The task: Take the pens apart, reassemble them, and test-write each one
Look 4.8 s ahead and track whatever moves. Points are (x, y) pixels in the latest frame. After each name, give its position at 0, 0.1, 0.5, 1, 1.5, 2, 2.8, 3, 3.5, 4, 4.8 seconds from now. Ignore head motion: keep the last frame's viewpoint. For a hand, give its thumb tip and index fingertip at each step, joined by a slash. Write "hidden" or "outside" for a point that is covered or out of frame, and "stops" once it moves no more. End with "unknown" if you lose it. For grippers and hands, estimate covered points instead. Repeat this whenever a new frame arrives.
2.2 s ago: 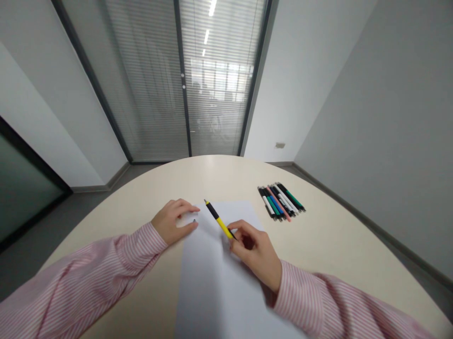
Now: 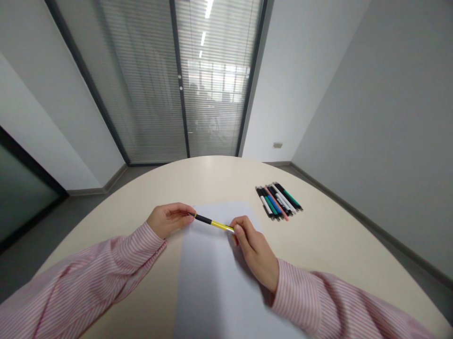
yellow and black pen: (215, 224) (218, 225) (221, 228) (222, 228) (222, 230) (221, 226) (233, 220) (245, 197) (240, 204) (203, 180) (206, 190)
left hand: (196, 219)/(193, 214) (197, 219)/(194, 214) (199, 221)/(197, 215) (200, 223)/(197, 218) (199, 222)/(196, 217) (198, 219)/(195, 215) (203, 234)/(202, 227) (207, 247)/(202, 249) (206, 258)/(195, 264) stops
right hand: (235, 229)/(232, 232) (231, 231)/(232, 230) (227, 234)/(229, 230) (228, 232)/(230, 239) (227, 233)/(227, 238) (227, 233)/(229, 229) (244, 210)/(243, 214) (253, 171)/(245, 177) (243, 174)/(240, 189) (196, 176)/(194, 182) (193, 197)/(199, 201)

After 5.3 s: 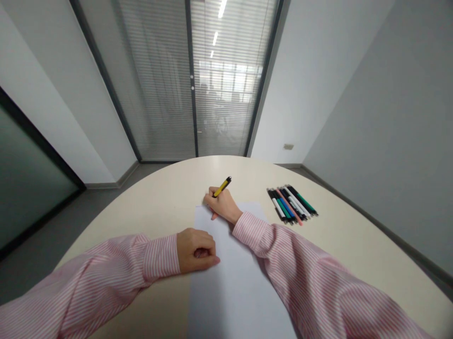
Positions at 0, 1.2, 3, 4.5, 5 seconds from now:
yellow and black pen: (220, 189) (239, 183) hidden (313, 196) (313, 196)
left hand: (219, 259)/(209, 264) (219, 260)/(208, 265) (221, 260)/(209, 265) (243, 269)/(248, 248) (240, 264)/(247, 241)
right hand: (207, 197)/(212, 202) (212, 181)/(216, 189) unknown

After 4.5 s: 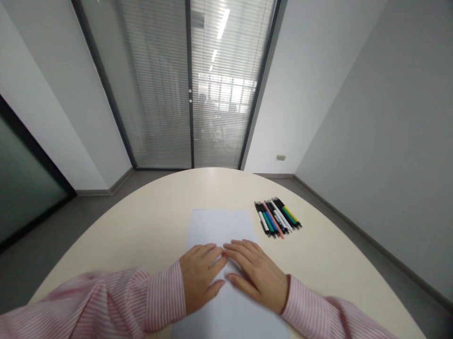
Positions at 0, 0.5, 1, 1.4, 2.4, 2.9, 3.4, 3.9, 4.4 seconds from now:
yellow and black pen: (289, 214) (289, 214) (289, 214) (289, 214) hidden hidden hidden hidden (158, 222)
bunch of assorted pens: (277, 217) (277, 217) (277, 217) (277, 217) (275, 212) (224, 219) (152, 229) (150, 228) (145, 229)
left hand: (223, 281)/(229, 261) (221, 276)/(229, 256) (221, 277)/(228, 256) (218, 278)/(227, 259) (221, 288)/(230, 265) (195, 215)/(195, 206) (165, 209)/(163, 208) (157, 212)/(156, 199) (145, 211)/(151, 197)
right hand: (231, 278)/(222, 255) (232, 274)/(224, 253) (232, 274)/(224, 255) (232, 270)/(223, 255) (271, 219)/(276, 209) unknown

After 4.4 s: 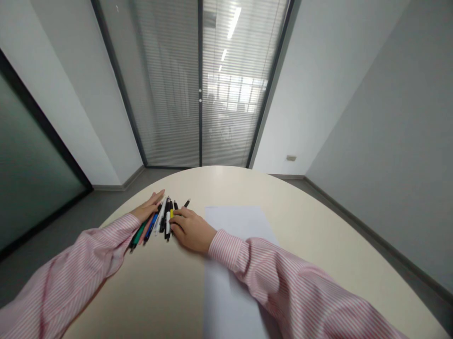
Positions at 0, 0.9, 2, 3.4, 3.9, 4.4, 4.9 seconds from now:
yellow and black pen: (172, 216) (175, 219) (176, 218) (173, 225) stops
black pen: hidden (184, 211) (184, 211) (183, 221) stops
left hand: (157, 205)/(163, 192) (150, 241)/(163, 206) (159, 234)/(168, 212) (231, 290)/(235, 254) (226, 283)/(230, 249) stops
right hand: (172, 226)/(169, 227) (175, 243)/(167, 226) (167, 245)/(170, 235) (240, 293)/(226, 260) (239, 283)/(226, 254) stops

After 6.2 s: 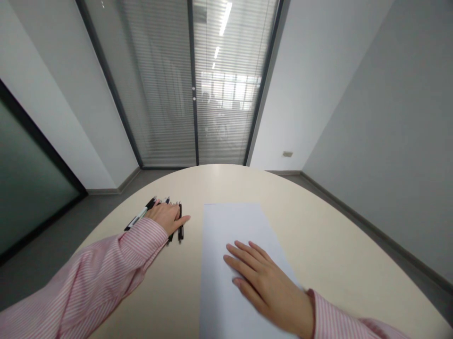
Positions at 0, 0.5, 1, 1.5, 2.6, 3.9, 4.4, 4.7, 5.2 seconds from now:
black pen: (180, 222) (187, 221) (213, 240) (230, 228) (242, 234) (253, 221) (247, 224) (245, 231) (243, 231)
small pen tip cone: hidden hidden hidden hidden hidden (229, 218) (221, 221) (219, 231) (218, 230)
left hand: (188, 215)/(176, 221) (192, 212)/(185, 219) (211, 232)/(205, 229) (212, 228)/(208, 224) (217, 237)/(214, 238) (218, 256)/(219, 250) (220, 262)/(223, 256) (216, 239)/(213, 231) (221, 234)/(217, 228)
right hand: (238, 282)/(223, 259) (239, 281)/(224, 260) (236, 277)/(227, 248) (249, 227)/(243, 230) (245, 232)/(237, 232) (257, 220)/(252, 218) (250, 222)/(244, 221) (248, 226)/(242, 227) (247, 227)/(241, 227)

